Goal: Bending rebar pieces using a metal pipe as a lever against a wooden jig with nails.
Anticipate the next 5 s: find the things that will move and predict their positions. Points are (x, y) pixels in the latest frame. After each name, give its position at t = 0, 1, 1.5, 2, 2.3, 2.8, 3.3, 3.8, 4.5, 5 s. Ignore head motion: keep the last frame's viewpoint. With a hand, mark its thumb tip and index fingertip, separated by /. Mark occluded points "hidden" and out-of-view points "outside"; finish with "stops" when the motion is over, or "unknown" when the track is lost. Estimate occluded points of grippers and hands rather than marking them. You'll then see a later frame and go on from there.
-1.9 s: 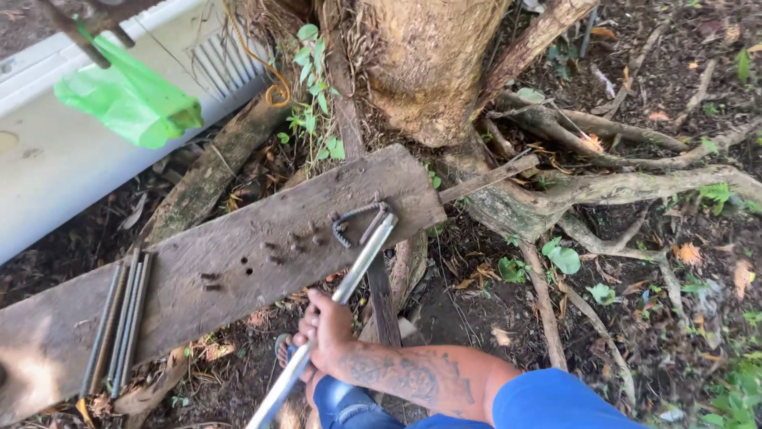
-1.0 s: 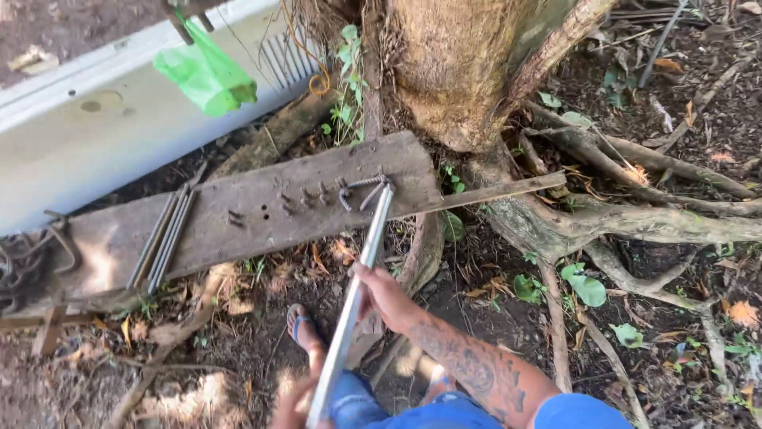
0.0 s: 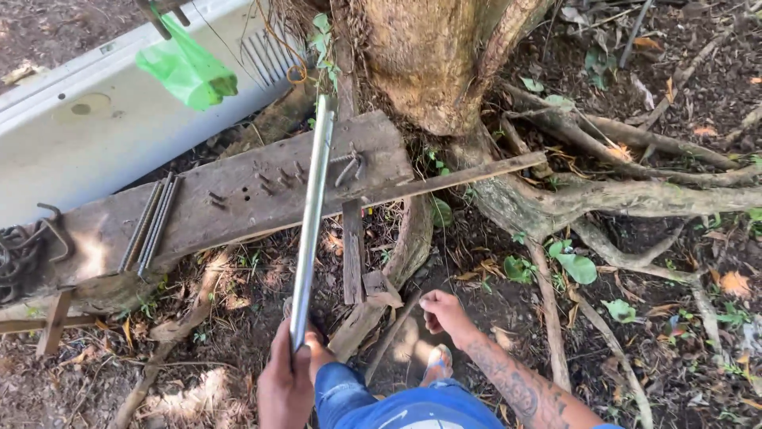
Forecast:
shiny metal pipe: (310, 226) (318, 265) (322, 241) (324, 250) (343, 271) (312, 260) (300, 242) (356, 270) (333, 252) (326, 259)
left hand: (305, 352)/(287, 324) (324, 360)/(314, 340) (323, 333)/(313, 317) (323, 339)/(314, 322) (329, 358)/(317, 335) (277, 348)/(273, 311) (244, 334)/(238, 302) (344, 346)/(335, 328) (329, 323)/(322, 320) (334, 333)/(323, 340)
right hand: (425, 302)/(423, 306) (413, 306)/(413, 310) (432, 306)/(431, 310) (429, 300)/(426, 304) (427, 299)/(425, 303) (421, 304)/(421, 309) (410, 307)/(409, 310) (417, 316)/(416, 319) (430, 311)/(429, 314) (402, 250)/(404, 246)

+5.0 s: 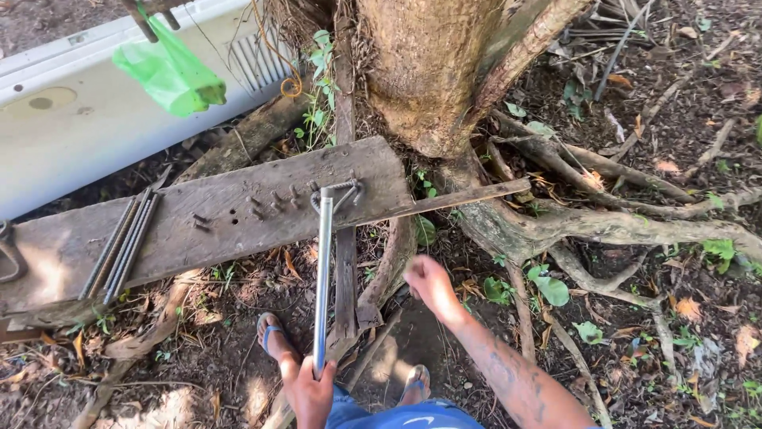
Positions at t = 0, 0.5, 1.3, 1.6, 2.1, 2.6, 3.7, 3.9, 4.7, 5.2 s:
shiny metal pipe: (323, 284) (306, 327) (312, 315) (312, 314) (317, 318) (312, 322) (317, 314) (310, 308) (306, 313) (310, 320)
bent rebar piece: (339, 186) (332, 197) (331, 198) (332, 200) (329, 205) (322, 208) (325, 203) (321, 204) (334, 196) (341, 197)
left hand: (332, 362)/(320, 369) (317, 411)/(308, 404) (327, 403)/(328, 404) (333, 404)/(327, 397) (330, 412)/(318, 398) (324, 424)/(314, 418) (327, 407)/(311, 392) (319, 403)/(306, 389) (325, 409)/(317, 406) (329, 416)/(321, 409)
right hand: (405, 276)/(406, 271) (350, 215)/(361, 196) (352, 212)/(362, 195) (355, 213)/(364, 198) (339, 197)/(338, 192) (337, 202)/(338, 196) (337, 202)/(339, 195) (335, 203)/(338, 196) (359, 212)/(367, 189) (360, 202)/(359, 196)

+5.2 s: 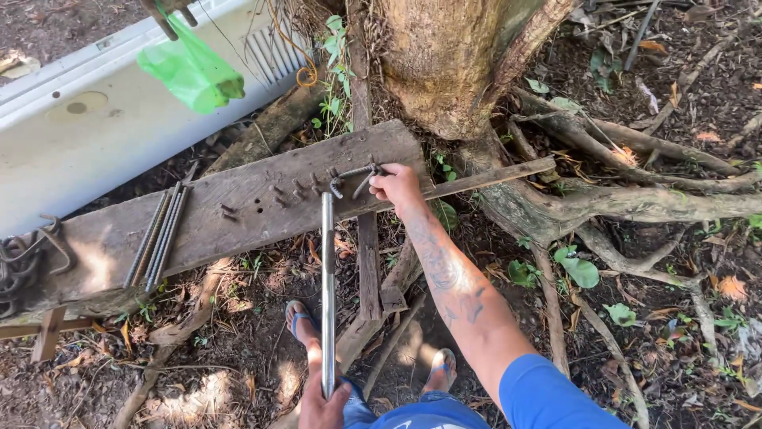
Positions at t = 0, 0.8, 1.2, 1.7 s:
shiny metal pipe: (327, 296) (337, 280) (351, 279) (340, 300)
bent rebar piece: (355, 172) (364, 170) (375, 162) (373, 168)
right hand: (373, 179)/(373, 173) (386, 165)/(384, 172) (395, 156)/(391, 160) (392, 158)/(390, 162)

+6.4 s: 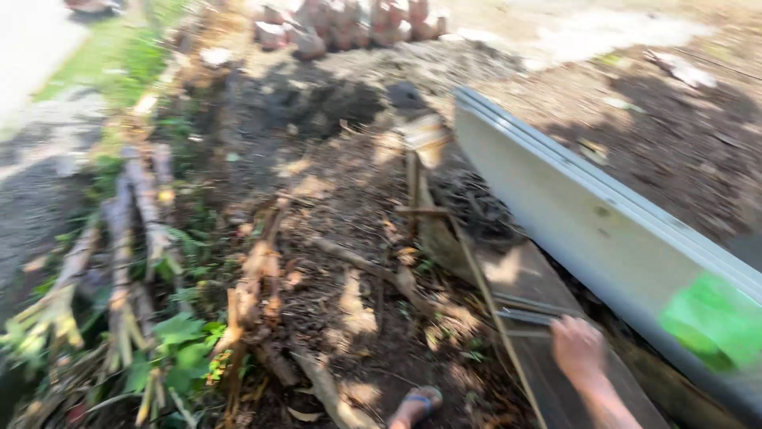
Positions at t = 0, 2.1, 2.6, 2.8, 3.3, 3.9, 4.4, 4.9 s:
straight rebar piece: (530, 317) outside outside outside outside outside outside outside
right hand: (558, 330)/(558, 329) outside outside outside outside outside outside outside

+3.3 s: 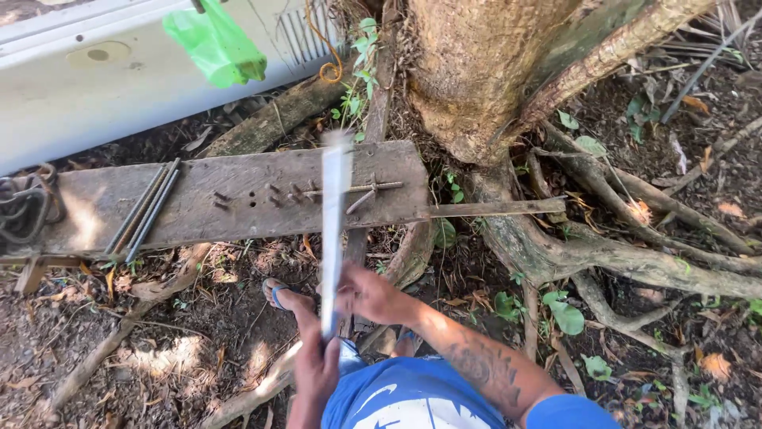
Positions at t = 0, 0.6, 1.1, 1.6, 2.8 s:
shiny metal pipe: (332, 244) (526, 243) (515, 227) (505, 180) (482, 191)
left hand: (333, 340)/(331, 327) (355, 187)/(354, 180) (352, 185)/(354, 177) (349, 187)/(351, 183) (355, 183)/(356, 180)
right hand: (341, 297)/(328, 266) (514, 262)/(516, 250) (502, 232)/(497, 209) (492, 186)/(477, 168) (571, 206)/(578, 205)

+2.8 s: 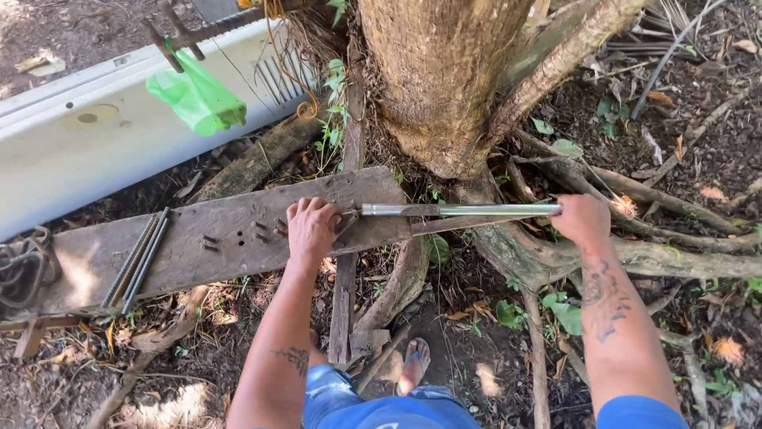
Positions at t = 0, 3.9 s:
straight rebar piece: (341, 213) (375, 228)
left hand: (338, 217)/(338, 213) (371, 230)/(372, 224)

